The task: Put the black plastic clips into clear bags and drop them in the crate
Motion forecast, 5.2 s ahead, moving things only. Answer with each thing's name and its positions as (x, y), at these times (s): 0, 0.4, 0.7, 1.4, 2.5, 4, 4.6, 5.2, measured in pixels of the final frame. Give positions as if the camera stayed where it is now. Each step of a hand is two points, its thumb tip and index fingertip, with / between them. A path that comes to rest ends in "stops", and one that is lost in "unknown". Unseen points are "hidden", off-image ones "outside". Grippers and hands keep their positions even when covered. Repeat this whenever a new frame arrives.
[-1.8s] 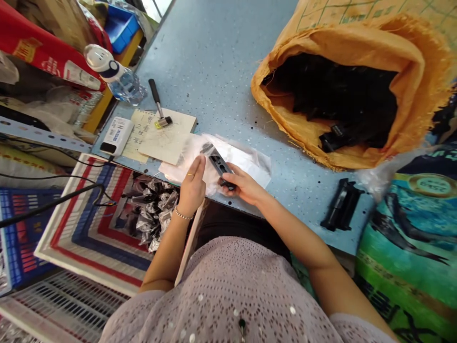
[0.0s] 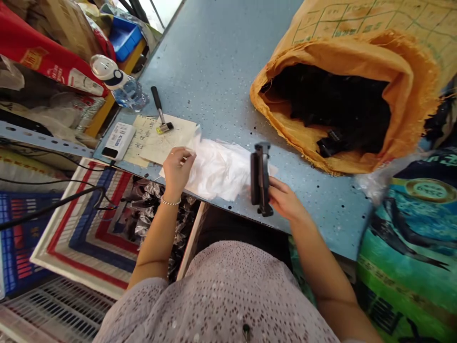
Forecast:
black plastic clip: (261, 179) (226, 162) (236, 167) (224, 163) (240, 189) hidden hidden hidden
black plastic clip: hidden hidden hidden hidden hidden hidden (298, 165) (279, 164)
clear plastic bag: (199, 155) (209, 179) (215, 178) (208, 176) (219, 175) hidden hidden hidden
left hand: (197, 157)/(197, 159) (213, 181)/(205, 171) (213, 177)/(209, 168) (208, 170)/(195, 162) (214, 186)/(220, 163) (176, 195)/(174, 195) (287, 179)/(288, 159) (273, 156)/(273, 164)
right hand: (260, 183)/(252, 179) (227, 167)/(217, 169) (234, 175)/(227, 176) (224, 169)/(219, 175) (243, 192)/(236, 171) (293, 159)/(288, 155) (297, 163)/(291, 140) (274, 175)/(275, 175)

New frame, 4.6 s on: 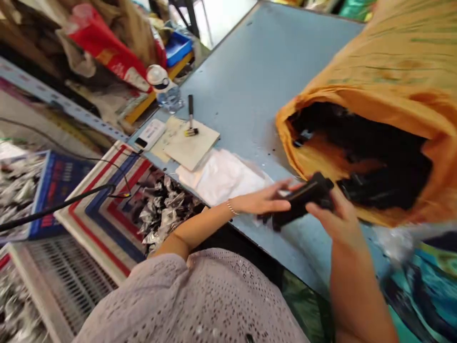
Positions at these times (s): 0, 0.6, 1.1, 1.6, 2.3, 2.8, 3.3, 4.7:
black plastic clip: (301, 201) (282, 193) (319, 245) stops
black plastic clip: hidden hidden (343, 170) (293, 205) (284, 223) (302, 237) stops
black plastic clip: hidden hidden hidden hidden (374, 180) (299, 217) (285, 209) (285, 230)
left hand: (291, 209)/(297, 190) (283, 182)/(282, 189) (297, 220)/(292, 204) (299, 196)/(298, 188) (291, 215)/(283, 201) (304, 206)/(301, 209) (286, 204)/(285, 189) unknown
right hand: (304, 196)/(304, 173) (280, 200)/(282, 200) (333, 170)/(322, 161) (307, 189)/(298, 198) (347, 187)/(364, 182) (323, 206)/(318, 207) (285, 213)/(283, 220) (302, 208)/(294, 213)

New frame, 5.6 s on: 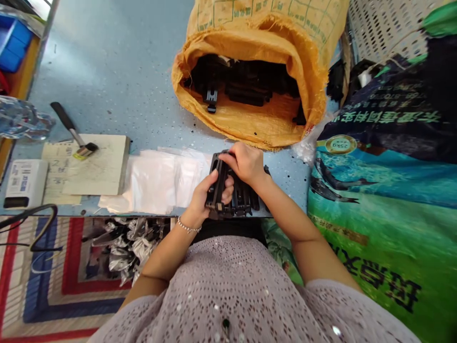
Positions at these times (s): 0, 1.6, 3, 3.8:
black plastic clip: hidden (221, 194) (221, 198) (167, 168)
black plastic clip: (218, 181) (162, 166) hidden hidden
left hand: (219, 169)/(229, 179) (152, 192)/(152, 190) unknown
right hand: (220, 155)/(229, 153) (165, 183)/(167, 179) (228, 182)/(214, 182) (165, 176)/(168, 179)

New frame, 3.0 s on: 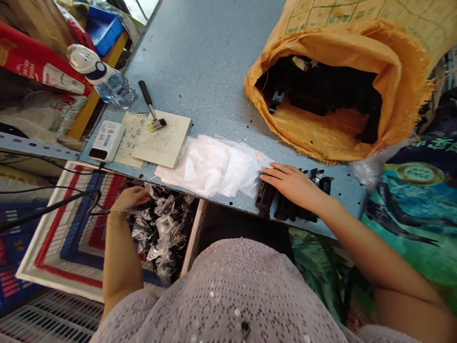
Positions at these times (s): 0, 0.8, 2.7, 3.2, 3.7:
black plastic clip: (286, 199) (286, 199) (286, 199) (281, 194) (257, 164)
black plastic clip: (266, 195) (227, 153) (156, 222) hidden hidden
clear plastic bag: hidden (211, 175) (161, 224) hidden hidden
right hand: (276, 181)/(261, 178) (222, 160)/(222, 164) (240, 206)/(228, 199) (297, 183)/(279, 175) (270, 174)/(266, 168)

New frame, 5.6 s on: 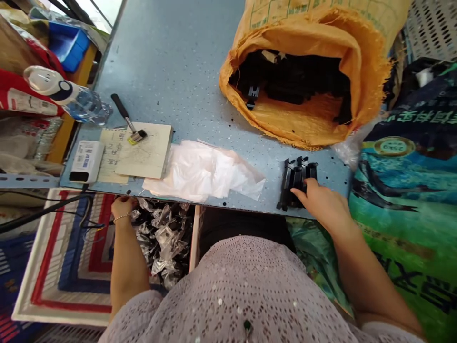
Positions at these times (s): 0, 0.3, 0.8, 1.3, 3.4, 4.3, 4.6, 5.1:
black plastic clip: (309, 178) (309, 178) (309, 178) (309, 178) (307, 181) (207, 155) (206, 182) (198, 187)
black plastic clip: (291, 183) (285, 184) (205, 159) (197, 168) hidden hidden hidden hidden
left hand: (144, 196)/(141, 202) (199, 185)/(198, 185) (197, 173)/(188, 171) (196, 173)/(186, 170) unknown
right hand: (296, 190)/(306, 185) (291, 193)/(294, 181) (208, 168)/(207, 165) (206, 174)/(202, 173) (293, 182)/(293, 181) (210, 166)/(209, 170) (216, 189)/(215, 194) (214, 188)/(212, 199)

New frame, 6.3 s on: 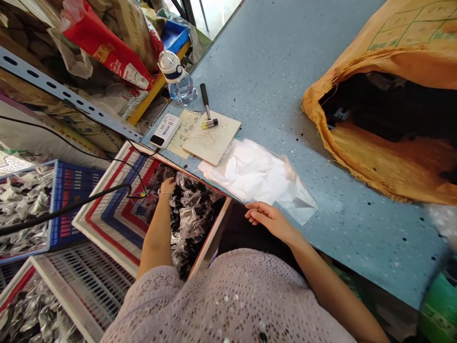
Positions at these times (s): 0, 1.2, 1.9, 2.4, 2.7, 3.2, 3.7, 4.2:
black plastic clip: hidden (436, 166) (420, 199) (414, 226) stops
black plastic clip: hidden (437, 142) (437, 142) (394, 161) (379, 198) (330, 198) (329, 219) (329, 219)
black plastic clip: hidden hidden hidden hidden hidden hidden (339, 129) (331, 159)
left hand: (180, 180)/(176, 179) (357, 158)/(356, 172) (359, 190)/(351, 187) (372, 182)/(352, 174) (384, 178)/(364, 184) (335, 197)/(330, 175) (339, 184)/(340, 164) (329, 145)/(326, 144)
right hand: (250, 213)/(245, 209) (395, 179)/(377, 173) (359, 207)/(345, 218) (400, 167)/(367, 178) (397, 174)/(368, 182) (377, 155)/(355, 163) (360, 122)/(362, 123) (344, 142)/(328, 137)

